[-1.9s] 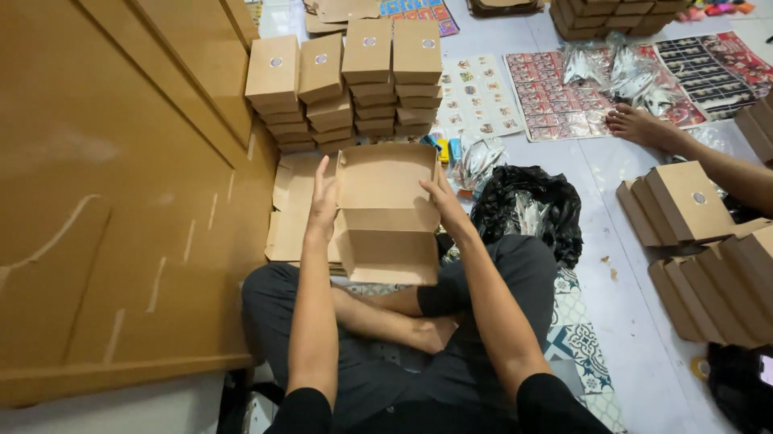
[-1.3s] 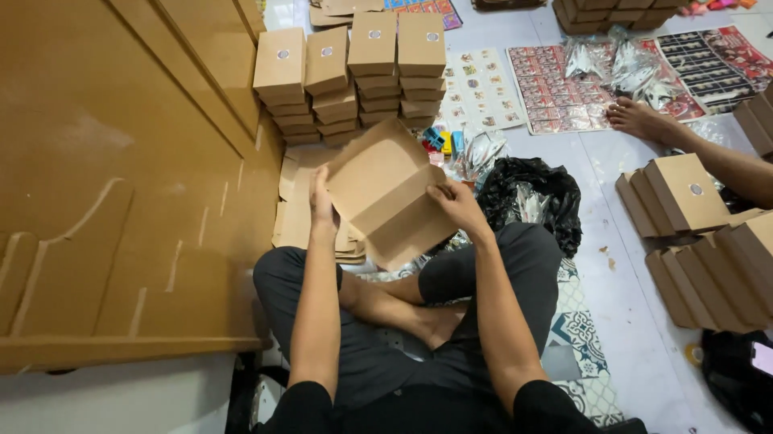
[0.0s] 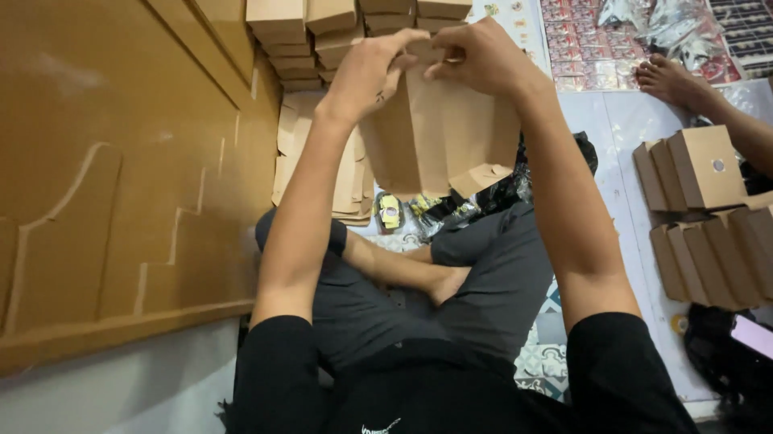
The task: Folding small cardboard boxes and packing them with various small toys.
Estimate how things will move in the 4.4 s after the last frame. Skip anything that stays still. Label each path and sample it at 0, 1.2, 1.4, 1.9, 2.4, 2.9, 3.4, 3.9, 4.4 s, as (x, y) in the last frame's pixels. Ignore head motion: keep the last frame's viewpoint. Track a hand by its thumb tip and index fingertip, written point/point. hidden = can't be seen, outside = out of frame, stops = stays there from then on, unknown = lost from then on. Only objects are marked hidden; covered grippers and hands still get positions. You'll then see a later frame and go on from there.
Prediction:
brown cardboard clamshell box: (435, 121) (412, 101) (400, 112) (414, 92) (399, 65) (428, 80) (400, 141) (395, 173) (390, 160)
left hand: (399, 67)/(424, 33) (354, 78)/(351, 85) (346, 93)/(343, 98) (394, 103)/(392, 99) (455, 111)/(449, 105) (378, 80)/(353, 48) (384, 108)/(401, 109) (402, 142)/(410, 139) (425, 169)/(437, 141)
right hand: (432, 75)/(439, 54) (462, 91)/(480, 69) (436, 115)/(456, 78) (471, 85)/(470, 84) (477, 83)/(458, 75) (475, 128)/(458, 114) (459, 157)/(486, 130) (423, 162)/(419, 151) (432, 167)/(430, 141)

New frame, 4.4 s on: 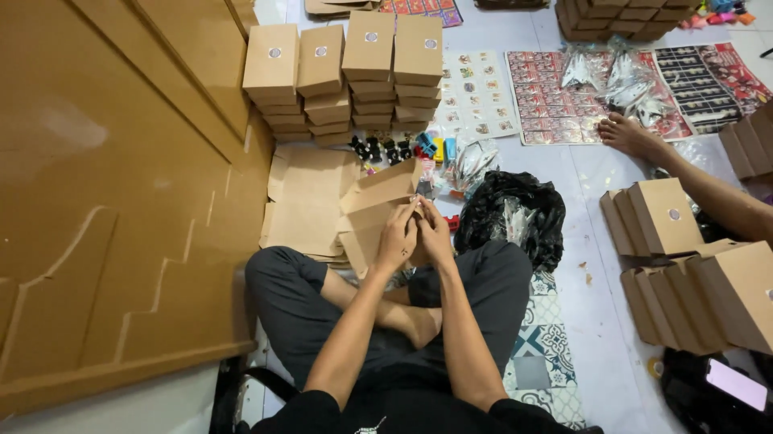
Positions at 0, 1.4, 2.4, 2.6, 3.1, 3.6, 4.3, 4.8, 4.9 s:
brown cardboard clamshell box: (380, 213) (400, 202) (409, 204) (405, 204) (409, 199) (415, 183) (404, 194) (390, 178) (391, 178)
left hand: (413, 222)/(424, 196) (369, 185)/(356, 190) (365, 208)/(367, 200) (354, 204)/(352, 198) (355, 207)/(357, 198) (364, 172)/(369, 166) (365, 169)/(364, 170) (360, 174)/(328, 156) (363, 174)/(334, 153)
right hand: (420, 219)/(417, 195) (437, 206)/(448, 198) (442, 194)/(447, 204) (437, 191)/(446, 200) (443, 198)/(453, 191) (455, 193)/(454, 190) (440, 186)/(451, 181) (437, 187)/(437, 175) (438, 185)/(436, 173)

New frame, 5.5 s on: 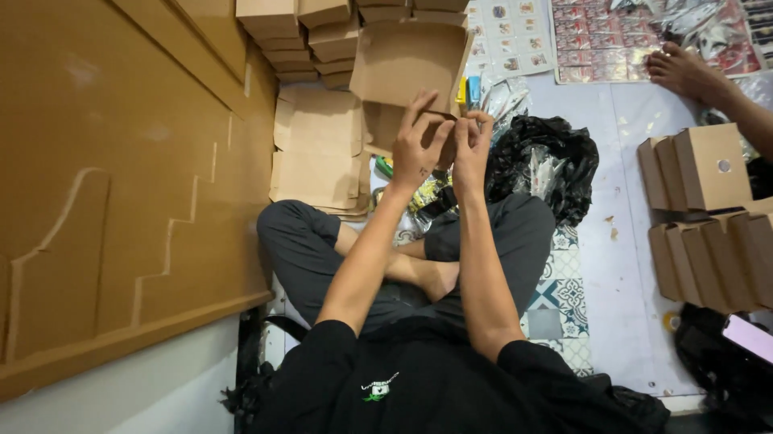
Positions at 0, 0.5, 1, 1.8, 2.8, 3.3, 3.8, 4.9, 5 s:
brown cardboard clamshell box: (408, 90) (400, 87) (393, 96) (396, 102) (397, 124) (396, 109) (398, 105) (428, 106) (428, 107)
left hand: (454, 124)/(446, 124) (453, 120)/(446, 120) (444, 120)/(442, 118) (444, 128)/(445, 124) (435, 140)/(432, 132) (438, 132)/(439, 126) (432, 132)/(433, 123) (435, 154)/(436, 153) (437, 157)/(435, 159)
right hand: (463, 121)/(468, 115) (459, 122)/(460, 120) (455, 121)/(456, 119) (455, 124)/(456, 122) (433, 144)/(435, 140) (447, 135)/(445, 133) (442, 135)/(449, 127) (441, 144)/(447, 138) (444, 145)/(450, 138)

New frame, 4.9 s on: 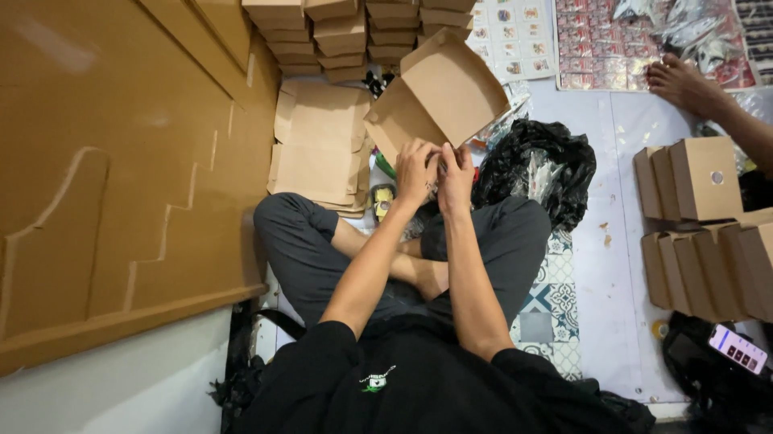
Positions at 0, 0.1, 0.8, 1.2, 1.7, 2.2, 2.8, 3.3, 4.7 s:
brown cardboard clamshell box: (435, 106) (435, 108) (434, 129) (436, 102) (420, 99) (430, 108) (445, 114) (446, 115) (448, 135)
left hand: (440, 155)/(441, 154) (442, 159)/(440, 160) (381, 123)/(382, 123) (397, 123)/(396, 118) (406, 125)/(406, 134) (407, 124)/(410, 136) (414, 121)/(413, 132) (412, 124)/(412, 133) (401, 133)/(399, 124)
right hand: (446, 145)/(452, 139) (449, 147)/(455, 140) (470, 141)/(485, 134) (409, 131)/(406, 123) (415, 122)/(413, 116) (428, 120)/(422, 122) (423, 128)/(423, 125) (425, 126)/(425, 124) (413, 142)/(413, 137)

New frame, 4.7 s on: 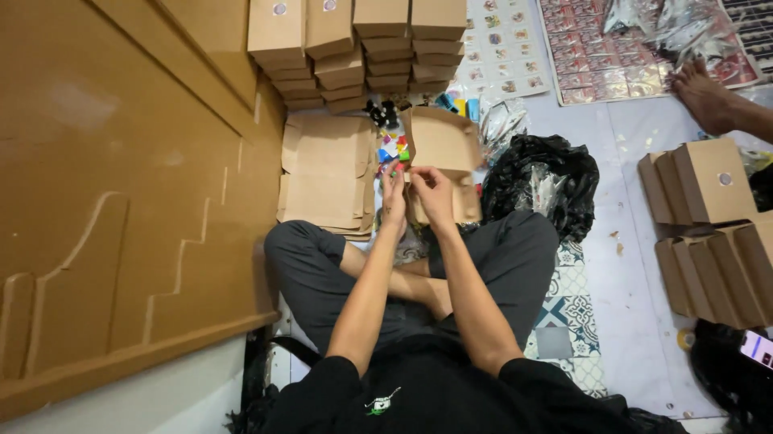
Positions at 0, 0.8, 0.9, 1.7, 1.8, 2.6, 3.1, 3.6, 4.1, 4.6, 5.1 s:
brown cardboard clamshell box: (444, 166) (428, 149) (426, 149) (414, 131) (408, 132) (374, 153) (390, 165) stops
small black plastic bag: (431, 240) (431, 240) (431, 240) (431, 240) (431, 240) (431, 240) (431, 240) (459, 212) (480, 187) (443, 169) (407, 177)
left hand: (399, 168)/(397, 159) (407, 161)/(403, 153) (404, 159)/(401, 151) (406, 158)/(404, 152) (399, 156)/(399, 149) (376, 186)/(352, 203) (437, 224)/(436, 215) (461, 223)/(461, 200) (457, 190)/(458, 187) (416, 154)/(421, 152) (405, 158)/(394, 159)
right hand: (412, 176)/(411, 170) (407, 170)/(408, 169) (414, 169)/(411, 171) (406, 173)/(405, 173) (404, 172)/(401, 176) (446, 164)/(451, 154) (444, 212)/(455, 189) (471, 200)/(468, 197) (521, 159)/(498, 156) (452, 173)/(469, 154) (426, 168)/(428, 159)

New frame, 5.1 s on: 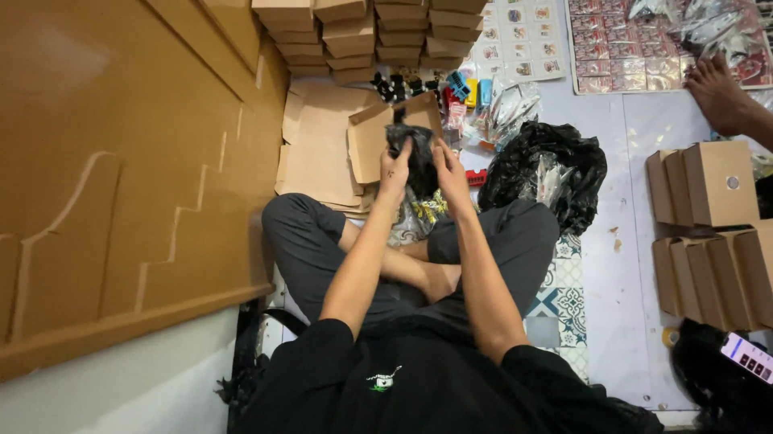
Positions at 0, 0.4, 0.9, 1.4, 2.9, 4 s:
small black plastic bag: (415, 154) (424, 166) (431, 165) (434, 178) (420, 142) (429, 160)
left hand: (413, 134)/(401, 135) (398, 135)/(395, 135) (415, 144)/(408, 135) (427, 153)/(422, 147) (433, 141)/(430, 140) (420, 146)/(391, 134)
right hand: (434, 147)/(437, 137) (446, 154)/(447, 152) (453, 149)/(454, 151) (444, 167)/(446, 153) (433, 148)/(442, 141) (446, 171)/(449, 137)

